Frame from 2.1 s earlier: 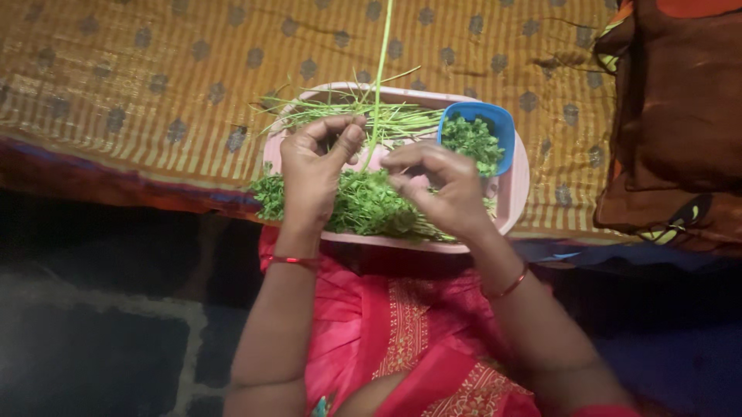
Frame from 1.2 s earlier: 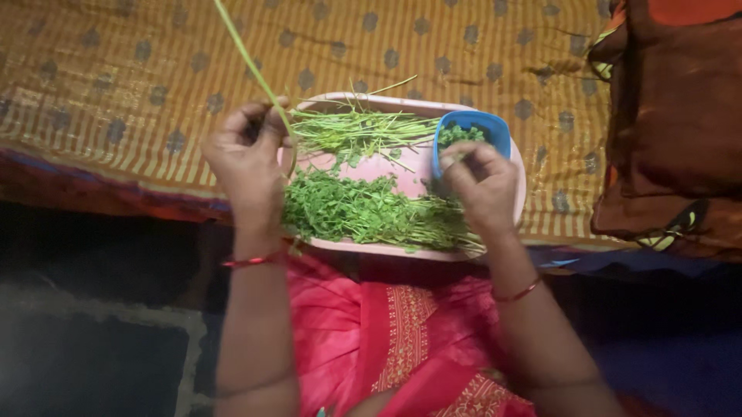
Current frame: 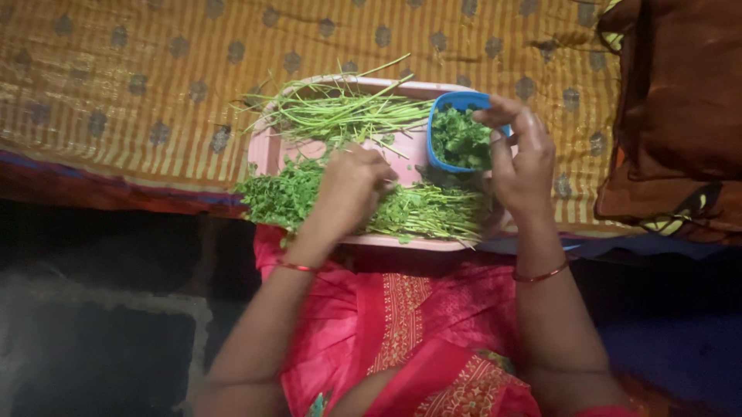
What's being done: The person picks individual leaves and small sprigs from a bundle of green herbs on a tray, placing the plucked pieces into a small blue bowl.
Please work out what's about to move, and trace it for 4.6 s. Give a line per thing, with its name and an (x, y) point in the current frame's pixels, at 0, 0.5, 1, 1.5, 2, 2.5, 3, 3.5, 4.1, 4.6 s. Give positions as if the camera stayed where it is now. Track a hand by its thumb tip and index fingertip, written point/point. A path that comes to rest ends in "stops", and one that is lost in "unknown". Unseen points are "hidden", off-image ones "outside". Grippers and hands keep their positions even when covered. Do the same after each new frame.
thin leafy herb stem: hidden hidden hidden hidden (355, 147) (315, 91) (366, 129) (371, 113) (366, 117) (371, 114)
left hand: (377, 180)/(392, 179) (403, 185)/(403, 185) (382, 173)/(383, 171) (403, 184)/(405, 185) (354, 128)/(352, 125) (277, 41)/(274, 57) (350, 107)/(351, 101) (374, 127)/(369, 121) (383, 147)/(377, 138) (393, 167)/(385, 152)
right hand: (498, 131)/(492, 99) (493, 141)/(488, 120) (459, 169)/(449, 156) (468, 166)/(459, 155) (380, 224)/(373, 182) (379, 234)/(371, 201) (389, 197)/(399, 131) (398, 164)/(398, 151) (414, 163)/(401, 150) (403, 167)/(403, 157)

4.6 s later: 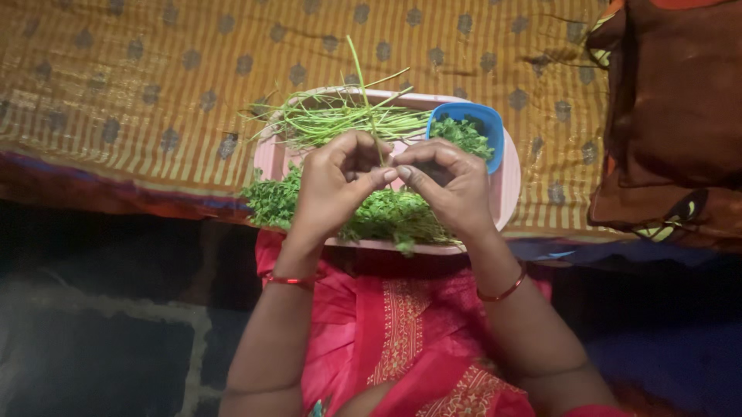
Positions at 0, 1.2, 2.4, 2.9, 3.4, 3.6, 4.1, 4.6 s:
thin leafy herb stem: (371, 118) (310, 107) hidden hidden hidden hidden hidden hidden
left hand: (392, 170)/(384, 155) (349, 122)/(339, 112) (397, 164)/(393, 156) (396, 152)/(387, 145) (396, 147)/(398, 144) (395, 141)/(400, 141) (339, 104)/(348, 107) (342, 150)/(348, 139)
right hand: (402, 169)/(401, 160) (462, 138)/(454, 120) (408, 181)/(405, 172) (410, 182)/(396, 177) (413, 181)/(408, 178) (452, 150)/(454, 153) (492, 142)/(468, 128) (472, 147)/(458, 132)

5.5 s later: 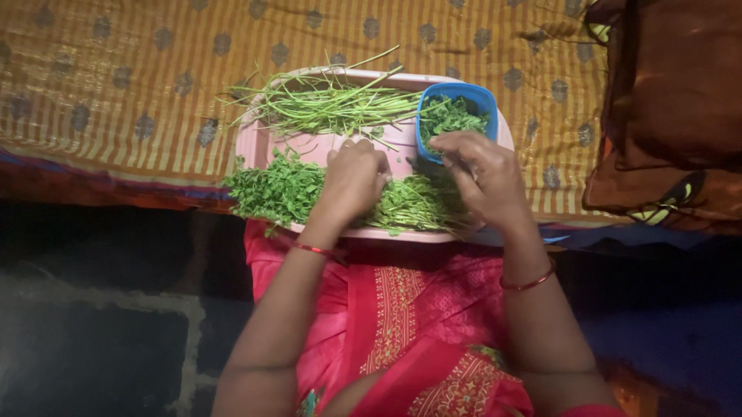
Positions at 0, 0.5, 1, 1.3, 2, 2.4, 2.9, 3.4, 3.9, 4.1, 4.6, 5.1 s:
small herb sprig: hidden (358, 140) (382, 159) (388, 152) (361, 130) (346, 115) hidden hidden hidden hidden hidden hidden
left hand: (383, 177)/(382, 175) (362, 135)/(365, 121) (375, 138)/(377, 115) (382, 144)/(388, 130) (358, 124)/(361, 111) (345, 108)/(351, 95) (361, 107)/(367, 108) (379, 107)/(375, 106) (404, 187)/(408, 187) (418, 193)/(416, 193) (412, 201)/(410, 199) (410, 207)/(412, 204)
right hand: (448, 157)/(435, 144) (427, 163)/(422, 145) (394, 166)/(390, 146) (400, 170)/(406, 144) (391, 178)/(377, 178) (428, 143)/(427, 133) (477, 119)/(468, 110) (466, 138)/(460, 126) (490, 135)/(485, 126) (494, 145)/(488, 134) (491, 163)/(485, 151) (480, 169)/(473, 159)

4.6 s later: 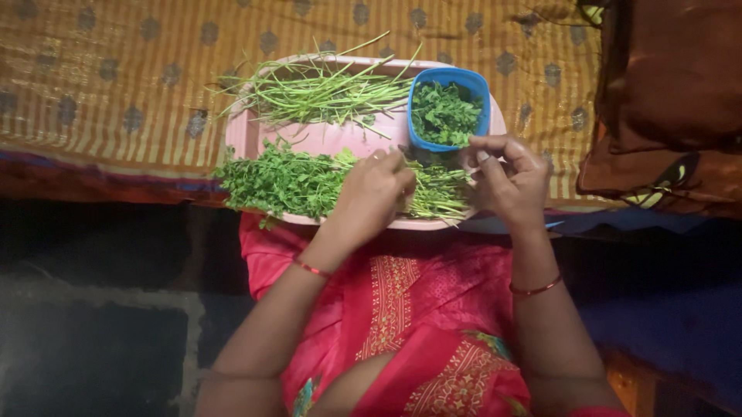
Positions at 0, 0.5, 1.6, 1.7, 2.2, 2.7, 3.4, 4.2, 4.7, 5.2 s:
thick forked herb stem: hidden hidden hidden hidden hidden hidden (316, 121) (292, 61) (343, 82) (354, 88)
left hand: (403, 194)/(401, 192) (402, 200)/(404, 196) (356, 183)/(358, 170) (354, 185)/(356, 178) (346, 183)/(349, 177) (358, 179)/(366, 175) (312, 91)/(319, 100) (262, 34)/(287, 42) (322, 85)/(343, 83) (334, 97)/(354, 98)
right hand: (482, 152)/(476, 140) (471, 159)/(463, 149) (441, 180)/(438, 171) (440, 182)/(434, 171) (413, 196)/(399, 187) (424, 184)/(409, 169) (348, 223)/(340, 175) (371, 192)/(364, 172) (390, 163)/(372, 152) (387, 178)/(378, 168)

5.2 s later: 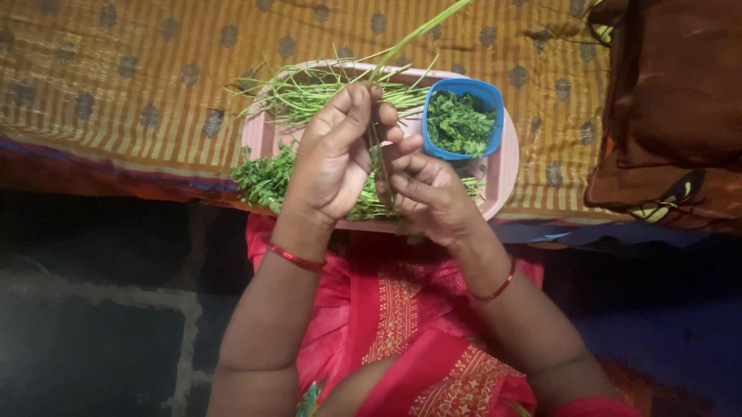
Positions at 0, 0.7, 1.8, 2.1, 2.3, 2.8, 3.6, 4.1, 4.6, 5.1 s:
thick forked herb stem: (373, 87) (382, 83) (401, 82) (403, 87) (409, 98) (392, 102) (397, 94) (340, 68) (298, 53) (344, 50)
left hand: (356, 95)/(375, 96) (361, 102)/(377, 106) (387, 117)/(386, 111) (390, 121)/(388, 119) (397, 128)/(390, 127) (400, 130)/(390, 129) (399, 136)/(390, 130) (359, 82)/(355, 90) (311, 49)/(308, 57) (328, 44)/(320, 42)
right hand: (400, 177)/(391, 167) (394, 182)/(391, 173) (396, 172)/(399, 157) (408, 164)/(407, 158) (412, 164)/(413, 161) (406, 169)/(402, 162) (408, 176)/(410, 163) (399, 179)/(380, 185) (393, 200)/(392, 198) (465, 111)/(458, 106)

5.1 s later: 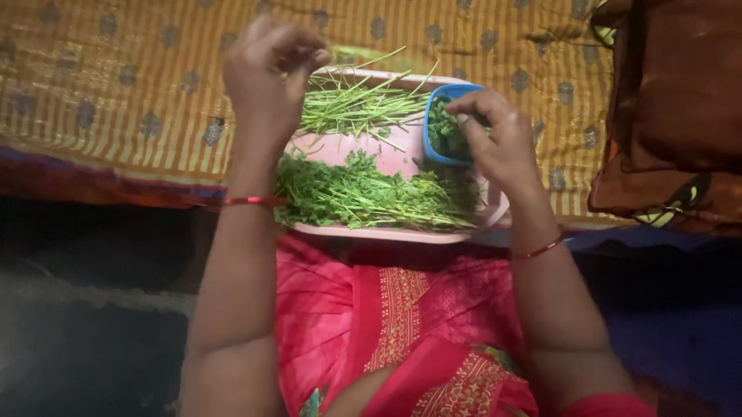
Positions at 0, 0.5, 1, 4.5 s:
thick forked herb stem: (342, 52) (327, 84) hidden hidden
left hand: (326, 46)/(318, 45) (314, 87)/(321, 79) (396, 207)/(393, 208) unknown
right hand: (464, 112)/(456, 106) (475, 119)/(460, 100) (494, 130)/(487, 119) (322, 252)/(318, 186)

